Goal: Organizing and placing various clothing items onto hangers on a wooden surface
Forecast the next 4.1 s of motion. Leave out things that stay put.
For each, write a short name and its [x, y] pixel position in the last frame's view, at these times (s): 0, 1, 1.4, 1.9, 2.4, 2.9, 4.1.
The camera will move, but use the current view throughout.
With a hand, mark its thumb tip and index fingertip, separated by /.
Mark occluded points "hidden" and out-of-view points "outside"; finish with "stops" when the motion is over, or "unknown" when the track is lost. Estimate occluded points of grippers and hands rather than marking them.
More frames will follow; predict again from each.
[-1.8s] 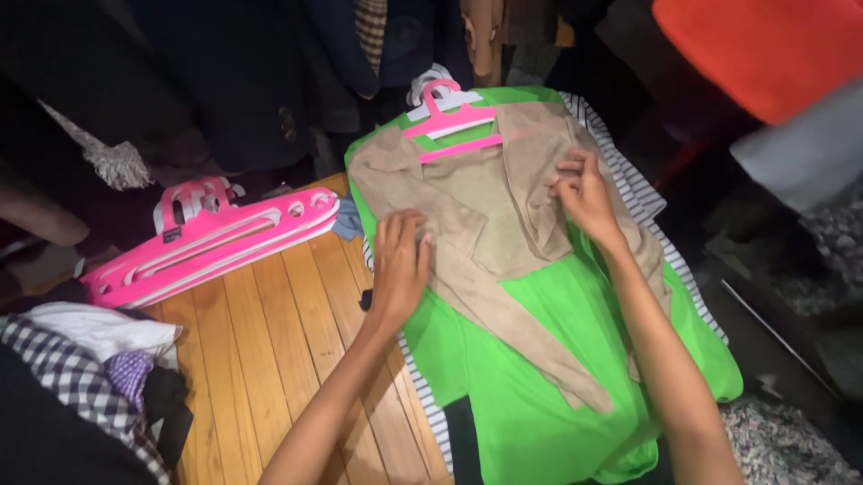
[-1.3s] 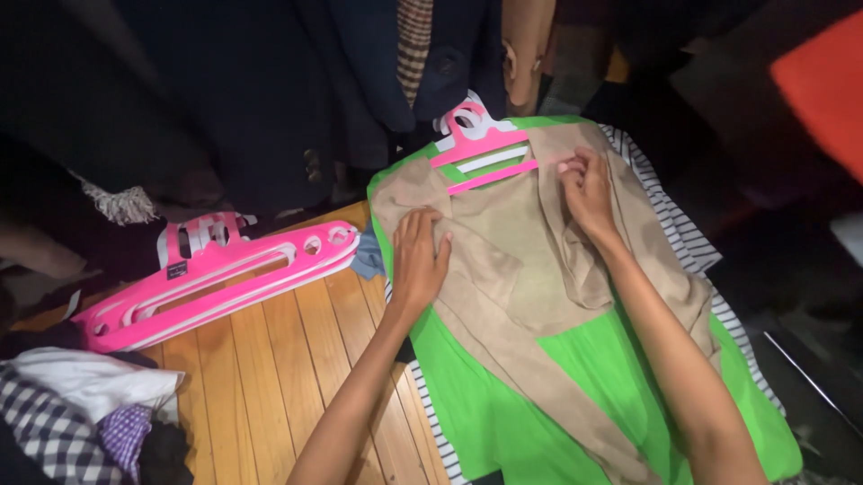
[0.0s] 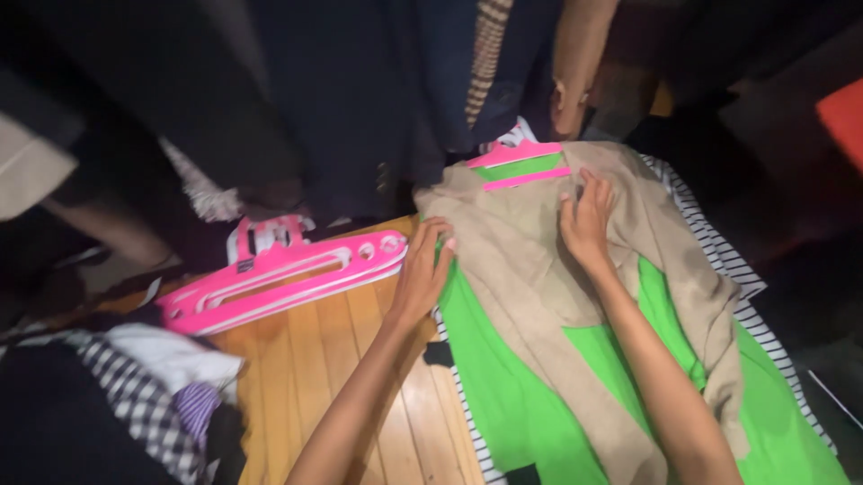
black sleeveless top: [67, 424] [67, 424] [67, 424] [67, 424] outside outside [351, 400]
left hand: [450, 241]/[453, 229] [147, 387]/[138, 363] [14, 478]/outside outside outside outside [223, 398]/[208, 358]
right hand: [564, 198]/[580, 171] [269, 299]/[264, 260] [188, 359]/[175, 320] [137, 424]/[130, 400] [137, 430]/[155, 409] [78, 450]/[86, 450] [461, 281]/[452, 276]

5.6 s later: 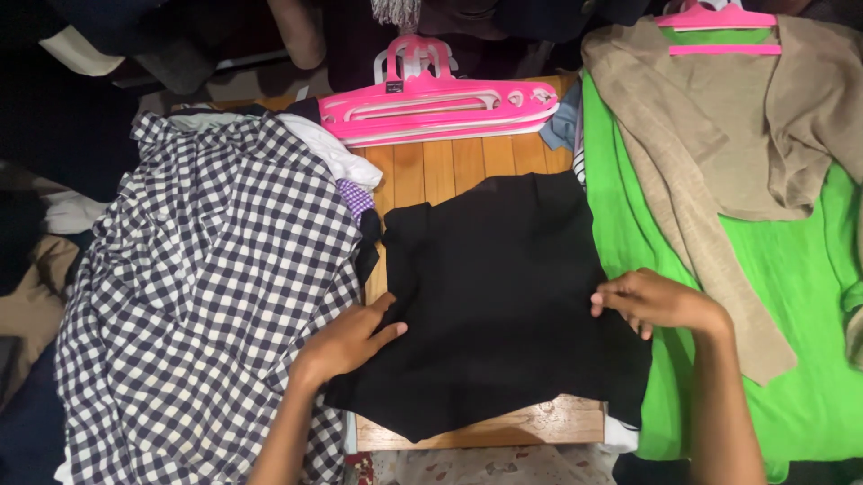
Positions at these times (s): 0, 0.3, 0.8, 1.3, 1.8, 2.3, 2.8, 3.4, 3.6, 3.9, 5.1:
black sleeveless top: [492, 310] [492, 304] [495, 303] [490, 290] [488, 287] [492, 281] [488, 279] [495, 282] [494, 287] stops
pink plastic hanger with black label: [431, 101] [431, 101] [431, 101] [431, 101] [431, 101] [430, 93] [435, 98] [430, 93] [471, 107] [532, 130] [499, 157]
left hand: [403, 325]/[393, 298] [416, 240]/[401, 216] [412, 193]/[386, 184] [402, 176]/[395, 171] [409, 195]/[399, 183] [399, 180]/[401, 167] [406, 184]/[400, 161] [411, 184]/[408, 165] [411, 182]/[410, 165] [410, 179]/[409, 161] [401, 167]/[399, 141]
right hand: [596, 298]/[594, 317] [577, 225]/[579, 222] [531, 186]/[525, 158] [538, 158]/[536, 153] [519, 169]/[527, 168] [508, 104]/[505, 89] [472, 95]/[468, 82] [488, 95]/[483, 76] [534, 115]/[538, 93] [585, 139]/[598, 121] [547, 153]/[558, 135]

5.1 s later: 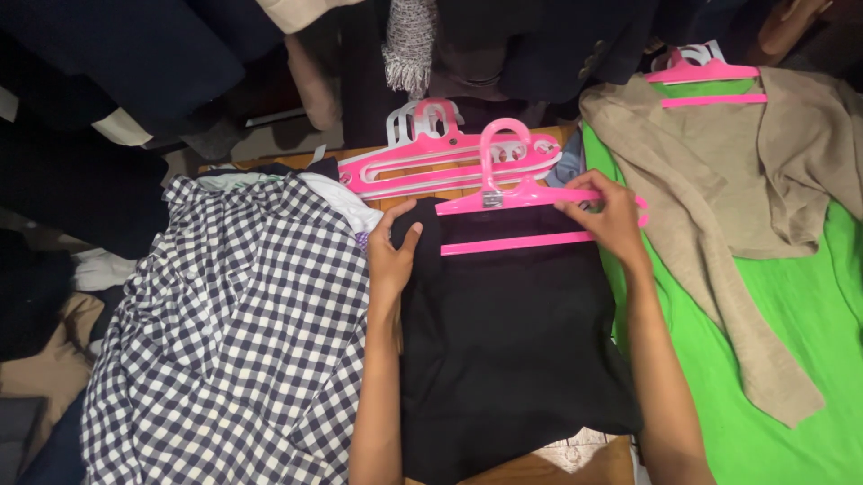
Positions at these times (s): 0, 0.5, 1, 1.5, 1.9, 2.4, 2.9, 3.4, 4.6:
pink plastic hanger with black label: [510, 210] [486, 211] [499, 206] [484, 213] [463, 196] [463, 194] [446, 212] [445, 218] [443, 219]
left hand: [417, 224]/[414, 200] [390, 225]/[383, 205] [413, 222]/[394, 196] [430, 225]/[413, 215] [414, 218]/[396, 218] [412, 219]/[394, 215] [395, 225]/[367, 231] [393, 229]/[365, 236] [388, 221]/[368, 226]
right hand: [555, 206]/[565, 188] [528, 208]/[537, 191] [542, 201]/[553, 185] [528, 205]/[542, 188] [550, 211]/[550, 212] [528, 238]/[540, 243] [556, 244]/[550, 238] [564, 217]/[562, 217] [567, 208]/[559, 206]

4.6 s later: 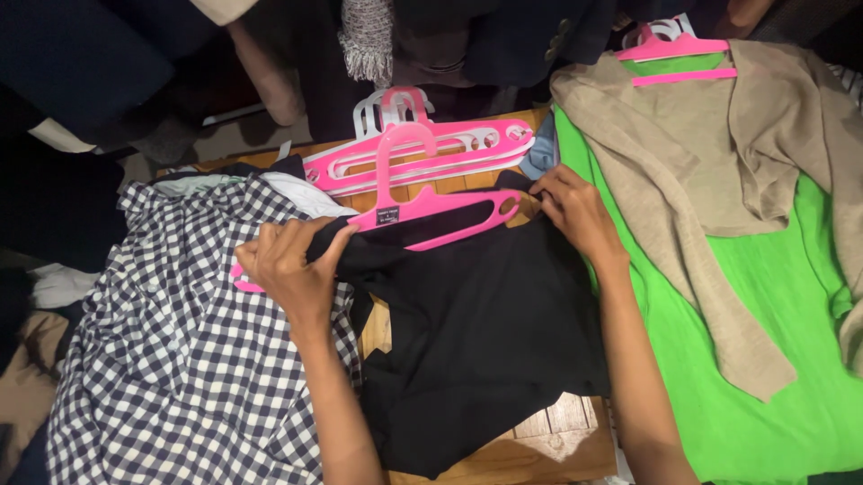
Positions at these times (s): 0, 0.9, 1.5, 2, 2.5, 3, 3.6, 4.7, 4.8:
black sleeveless top: [479, 334] [481, 323] [487, 322] [483, 328] [458, 306] [407, 292] [423, 277] [407, 275] [433, 281]
pink plastic hanger with black label: [410, 217] [444, 201] [465, 198] [451, 212] [393, 196] [270, 198] [270, 203] [300, 228] [331, 243]
left hand: [352, 223]/[331, 229] [383, 224]/[374, 205] [359, 223]/[358, 206] [380, 239]/[370, 239] [316, 239]/[311, 231] [222, 267]/[208, 265] [224, 266]/[212, 269] [238, 297]/[224, 293] [255, 308]/[244, 299]
right hand: [539, 197]/[531, 195] [535, 177]/[545, 161] [558, 178]/[562, 171] [542, 180]/[546, 175] [543, 195]/[554, 179] [511, 323]/[522, 325] [584, 277]/[589, 210] [608, 340]/[583, 294] [615, 307]/[608, 284]

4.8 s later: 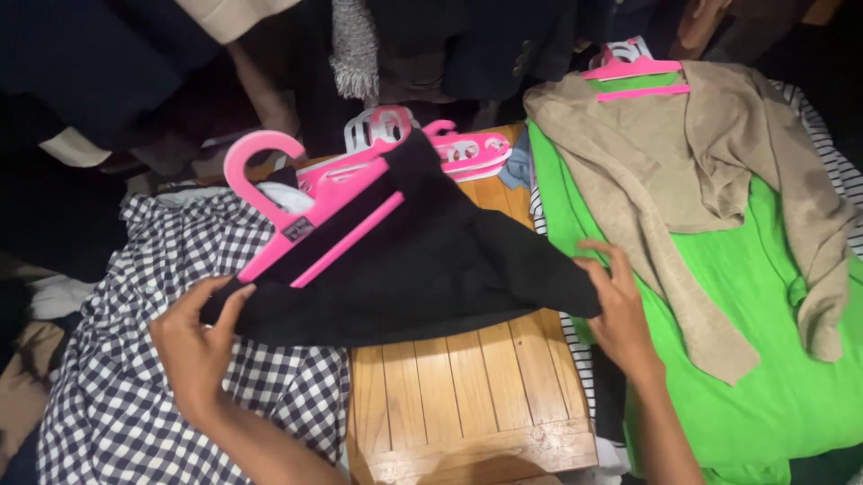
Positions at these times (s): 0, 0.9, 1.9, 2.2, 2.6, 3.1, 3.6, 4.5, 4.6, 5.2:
black sleeveless top: [411, 263] [760, 242] [669, 123] [652, 121] [667, 114] [713, 113] [731, 167] [676, 215] [680, 219] [732, 256]
pink plastic hanger with black label: [317, 226] [717, 178] [643, 70] [626, 70] [640, 57] [642, 73] stops
left hand: [247, 288]/[236, 280] [618, 173]/[609, 162] [587, 70]/[587, 63] [568, 72]/[549, 75] [610, 97]/[580, 70] [717, 183]/[729, 209] [680, 199]/[697, 201] [617, 302]/[613, 297] [617, 306]/[609, 300] [639, 279]/[624, 279]
right hand: [580, 285]/[572, 264] outside [788, 66]/[785, 47] [767, 73]/[767, 40] [770, 93]/[782, 53] outside outside [790, 284]/[780, 259] [800, 272]/[792, 247] outside

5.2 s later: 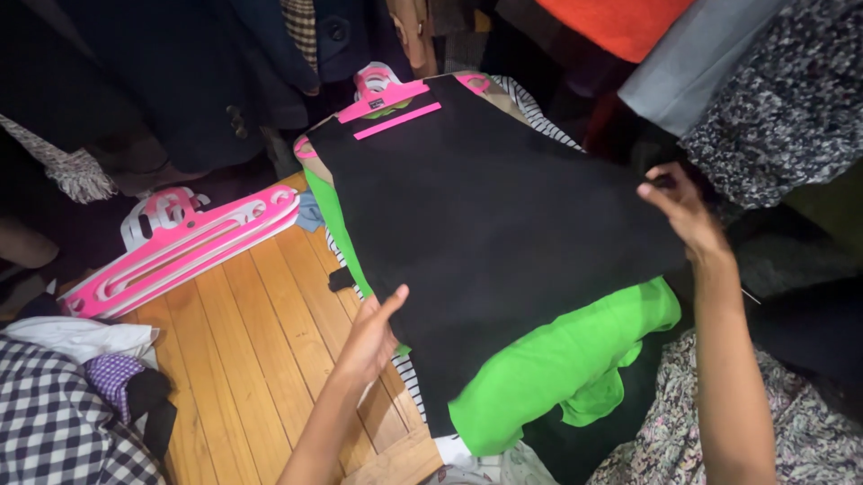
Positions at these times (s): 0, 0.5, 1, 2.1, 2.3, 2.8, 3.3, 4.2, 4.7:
black sleeveless top: [485, 236] [477, 237] [474, 254] [474, 244] [464, 232] [467, 224] [465, 220] [459, 208] [464, 205]
left hand: [404, 287]/[400, 290] [419, 346]/[406, 350] [424, 376]/[408, 375] [339, 197]/[332, 198] [336, 192]/[313, 182] [333, 190]/[334, 168] [339, 175]/[333, 151] [347, 146]/[331, 126] [416, 193]/[388, 161]
right hand: [643, 190]/[650, 179] [643, 224]/[631, 206] [632, 248]/[620, 235] [526, 127]/[526, 123] [507, 109]/[503, 104] [510, 100]/[504, 96] [499, 105]/[492, 91] [460, 111]/[457, 76] [439, 173]/[443, 143]

